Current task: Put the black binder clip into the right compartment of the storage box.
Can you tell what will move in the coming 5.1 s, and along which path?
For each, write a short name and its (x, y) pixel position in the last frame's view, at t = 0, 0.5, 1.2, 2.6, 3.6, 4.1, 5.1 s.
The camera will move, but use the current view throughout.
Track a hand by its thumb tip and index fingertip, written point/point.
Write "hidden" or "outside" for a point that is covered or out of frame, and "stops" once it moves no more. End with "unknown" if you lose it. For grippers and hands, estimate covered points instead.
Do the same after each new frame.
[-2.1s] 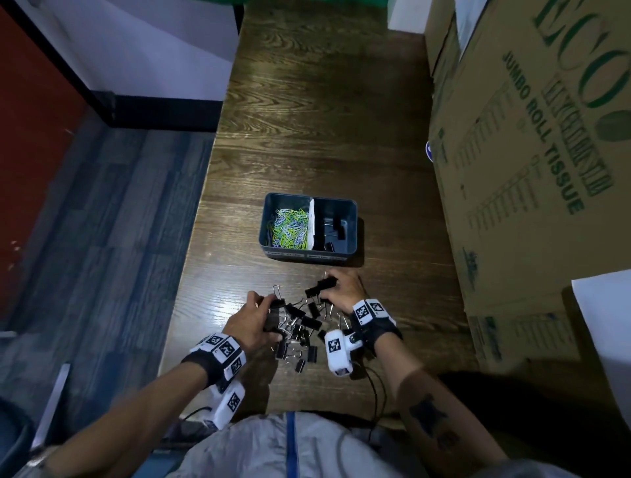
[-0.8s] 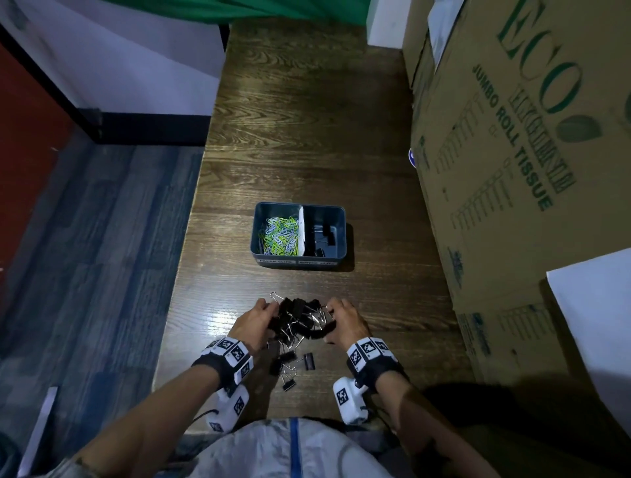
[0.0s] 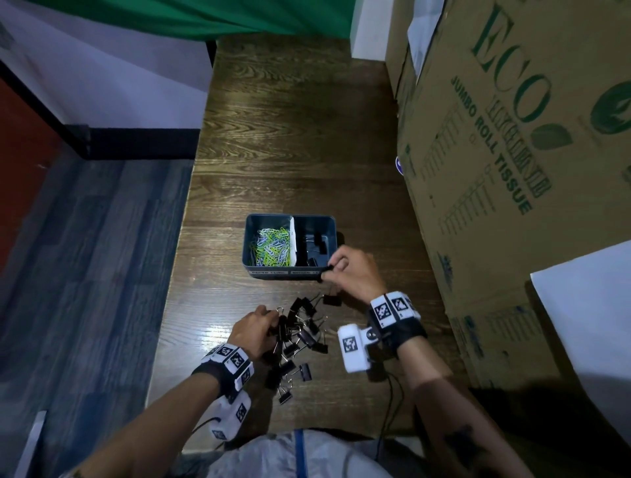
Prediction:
pile of black binder clips: (301, 330) (301, 330) (289, 340) (297, 332) (295, 336) (302, 326) (300, 327)
small bunch of black binder clips: (278, 324) (315, 245) hidden hidden hidden hidden hidden
small bunch of black binder clips: hidden hidden hidden hidden hidden (293, 311) (315, 250)
left hand: (273, 339)/(275, 324) (313, 255)/(309, 242) (286, 396)/(279, 321) (279, 331)/(280, 314) (288, 357)/(287, 300) (286, 346)/(300, 308) (316, 262)/(315, 257)
right hand: (324, 279)/(329, 269) (336, 287)/(335, 282) (304, 373)/(294, 306) (326, 320)/(323, 325) (325, 324)/(324, 293) (312, 353)/(309, 314) (338, 305)/(338, 303)

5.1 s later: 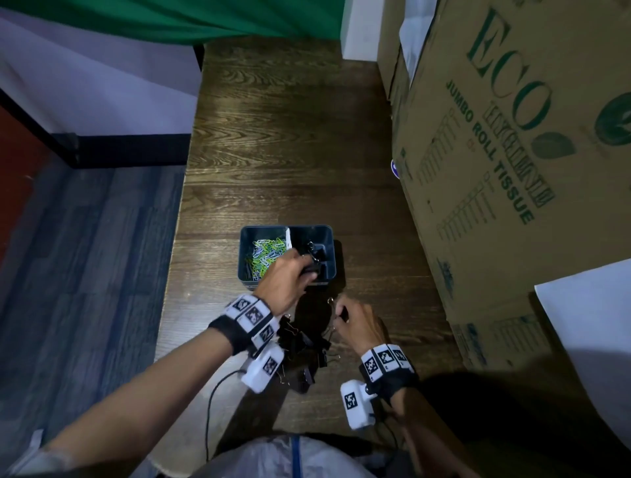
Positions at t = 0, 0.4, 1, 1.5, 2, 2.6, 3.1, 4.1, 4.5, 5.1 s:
pile of black binder clips: (306, 345) (306, 345) (295, 348) (301, 341) (299, 333) (301, 339) (301, 339) (297, 340) hidden hidden
black binder clip: (341, 311) (331, 247) hidden hidden hidden hidden hidden hidden hidden hidden
small bunch of black binder clips: hidden hidden hidden (314, 333) (320, 326) (329, 256) hidden hidden hidden hidden
small bunch of black binder clips: hidden hidden hidden hidden (287, 329) (283, 332) (306, 254) hidden hidden hidden
small bunch of black binder clips: hidden hidden hidden hidden hidden hidden hidden hidden (292, 325) (296, 305)
left hand: (314, 276)/(313, 271) (294, 278)/(294, 275) (269, 376)/(287, 313) (281, 360)/(294, 320) (274, 338)/(278, 331) (274, 346)/(281, 328) (309, 271)/(311, 257) (281, 355)/(296, 321) (281, 346)/(286, 324) (298, 310)/(296, 300)
right hand: (338, 318)/(338, 316) (323, 254)/(327, 247) (332, 380)/(318, 321) (311, 357)/(317, 323) (310, 343)/(324, 323) (323, 264)/(326, 253) (314, 333)/(311, 305) (300, 358)/(303, 328) (311, 347)/(313, 339) (317, 262)/(328, 240)

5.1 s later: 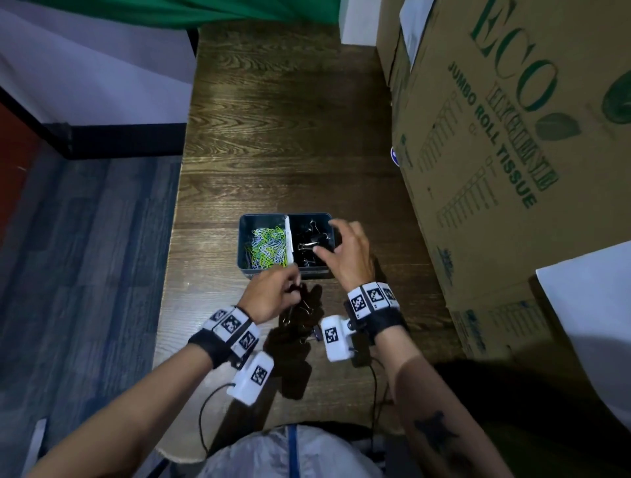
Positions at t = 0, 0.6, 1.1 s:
small bunch of black binder clips: (297, 293) (302, 298) (298, 305)
left hand: (298, 297)/(296, 288) (294, 296)/(298, 291) (293, 324)/(302, 303)
right hand: (317, 249)/(328, 228) (311, 338)/(319, 310) (321, 340)/(323, 333)

